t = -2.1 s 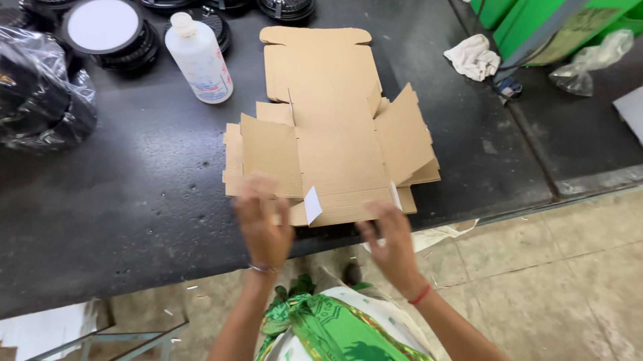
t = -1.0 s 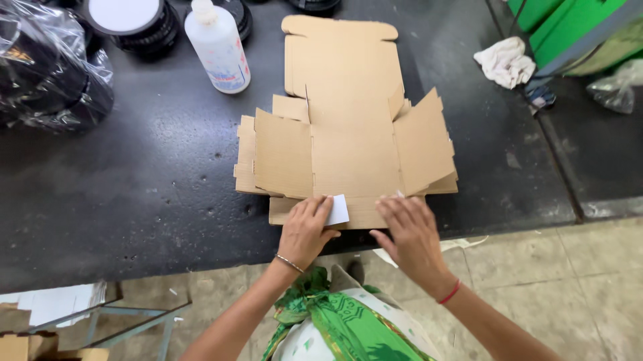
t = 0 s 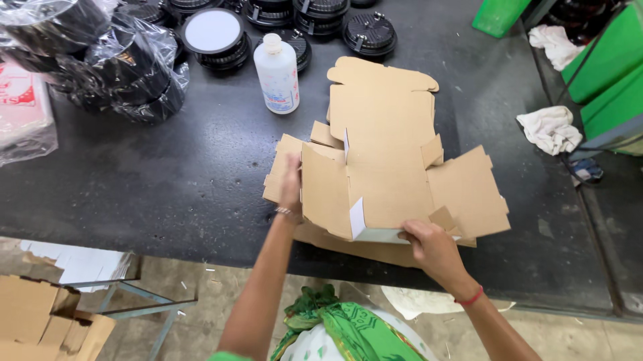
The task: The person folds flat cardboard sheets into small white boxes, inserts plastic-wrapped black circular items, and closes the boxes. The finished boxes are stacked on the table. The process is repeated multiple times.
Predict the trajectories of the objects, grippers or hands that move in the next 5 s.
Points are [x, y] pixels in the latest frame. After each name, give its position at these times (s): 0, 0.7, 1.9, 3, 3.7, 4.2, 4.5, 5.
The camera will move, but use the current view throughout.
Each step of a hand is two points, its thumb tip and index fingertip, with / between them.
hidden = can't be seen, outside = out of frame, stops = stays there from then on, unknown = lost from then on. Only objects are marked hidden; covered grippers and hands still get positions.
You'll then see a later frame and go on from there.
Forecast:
white and brown cardboard box: [387, 180] [390, 195] [381, 197] [386, 191] [398, 176] [394, 171] [386, 169] [383, 170]
left hand: [291, 154]/[313, 153] [329, 142]/[337, 147] [333, 178]/[328, 163] [434, 234]/[407, 217] [436, 238]/[406, 221] [409, 230]/[398, 227] [393, 210]/[381, 195] [407, 223]/[403, 212]
right hand: [411, 238]/[402, 231] [395, 244]/[382, 230] [370, 246]/[379, 239] [517, 213]/[499, 186] [466, 215]/[446, 202] [465, 207]/[441, 205] [438, 185]/[421, 182] [424, 199]/[406, 191]

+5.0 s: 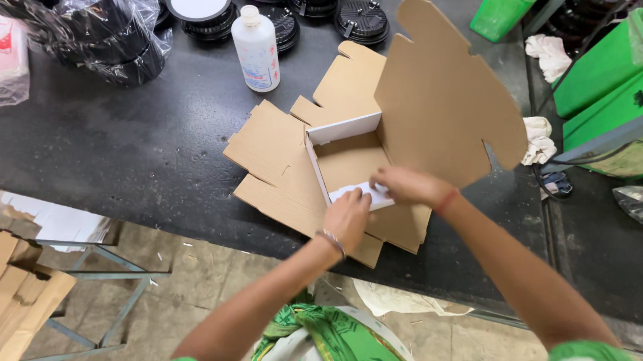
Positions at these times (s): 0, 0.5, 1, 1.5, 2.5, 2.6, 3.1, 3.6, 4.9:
white and brown cardboard box: [354, 160] [357, 164] [358, 165] [376, 161] [339, 179] [341, 180] [336, 171] [329, 170] [327, 173]
plastic-wrapped black circular item: outside outside outside outside [84, 29] [116, 68] [335, 165] [328, 169] [328, 169]
left hand: [368, 216]/[365, 204] [381, 210]/[367, 206] [385, 203]/[375, 207] [411, 219]/[412, 192] [107, 26]/[102, 8] [112, 61]/[119, 44] [340, 161]/[341, 150] [303, 81]/[278, 46] [300, 119]/[314, 98]
right hand: [390, 194]/[374, 184] [380, 211]/[375, 192] [385, 213]/[380, 197] [402, 174]/[395, 161] [392, 229]/[382, 209] [383, 231]/[373, 212] [375, 241]/[375, 228] [429, 138]/[445, 118] [409, 172]/[412, 149]

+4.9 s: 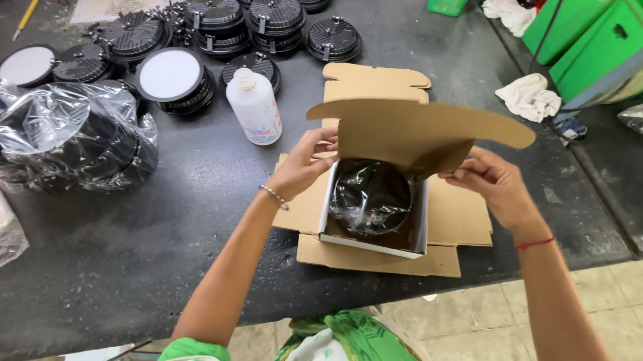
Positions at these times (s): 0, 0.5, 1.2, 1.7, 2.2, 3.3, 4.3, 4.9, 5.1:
white and brown cardboard box: [374, 201] [374, 218] [391, 165] [390, 135] [393, 130] [392, 140] [390, 139] [381, 148] [370, 179]
left hand: [334, 160]/[341, 136] [318, 220]/[327, 206] [340, 160]/[323, 117] [341, 100]/[343, 96] [354, 72]/[353, 74] [371, 67]/[361, 80] [341, 111]/[339, 114] [266, 186]/[256, 164] [286, 182]/[318, 194]
right hand: [459, 174]/[453, 150] [435, 254]/[424, 226] [449, 173]/[457, 147] [470, 123]/[465, 115] [464, 102]/[464, 90] [474, 73]/[465, 74] [418, 84]/[427, 102] [414, 109]/[416, 115] [404, 158]/[402, 153]

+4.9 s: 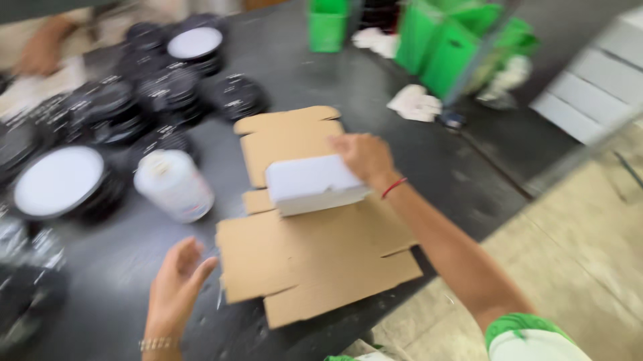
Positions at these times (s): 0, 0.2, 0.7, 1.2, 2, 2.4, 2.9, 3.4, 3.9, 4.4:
white and brown cardboard box: [316, 183] [319, 217] [397, 218] [558, 164] [565, 144] [571, 150] [565, 157] outside outside outside
left hand: [215, 260]/[196, 240] [235, 246]/[271, 245] [345, 251]/[332, 224] [519, 165]/[482, 161] [527, 133]/[487, 118] [528, 140]/[485, 127] [500, 155]/[472, 150] [611, 29]/[594, 38] outside/[593, 30] outside/[607, 17]
right hand: [333, 142]/[336, 145] [340, 188]/[336, 184] [462, 232]/[437, 228] [575, 183]/[553, 176] [575, 165]/[546, 166] [582, 170]/[556, 172] [597, 184]/[594, 163] outside [607, 247]/[593, 242] [561, 244]/[548, 245]

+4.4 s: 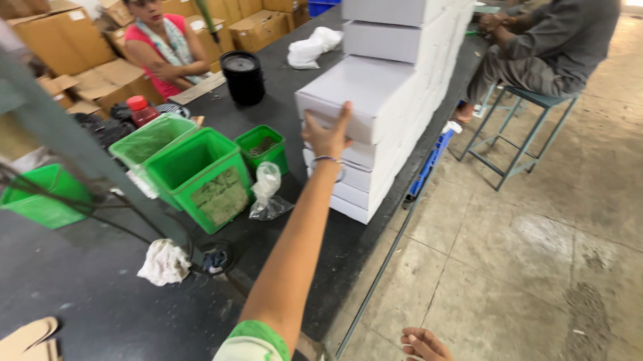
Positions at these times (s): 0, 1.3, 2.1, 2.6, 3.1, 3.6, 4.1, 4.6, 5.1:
white and brown cardboard box: [357, 98] hidden hidden [298, 139] [298, 139] hidden hidden hidden hidden
white and brown cardboard box: [28, 343] [28, 343] outside outside outside outside outside outside outside
left hand: [352, 105]/[307, 110] outside outside outside outside outside outside outside outside
right hand: [408, 328]/[404, 328] outside outside outside outside outside outside outside outside

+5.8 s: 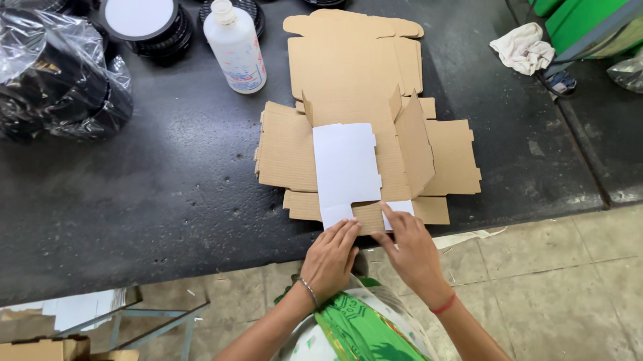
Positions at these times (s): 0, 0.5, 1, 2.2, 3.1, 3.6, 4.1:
white and brown cardboard box: [357, 155] [356, 158] [357, 157] [374, 150] [384, 160] [382, 160] [381, 154]
left hand: [353, 247]/[356, 225] [391, 195]/[396, 188] [324, 176]/[315, 160] [290, 127]/[297, 120] [348, 106]/[344, 105] [319, 111]/[337, 121] [330, 130]/[326, 113]
right hand: [373, 235]/[382, 206] [348, 254]/[354, 218] [345, 258]/[348, 214] [402, 198]/[390, 194] [401, 209]/[388, 203] [404, 208]/[390, 201] [371, 202]/[350, 185]

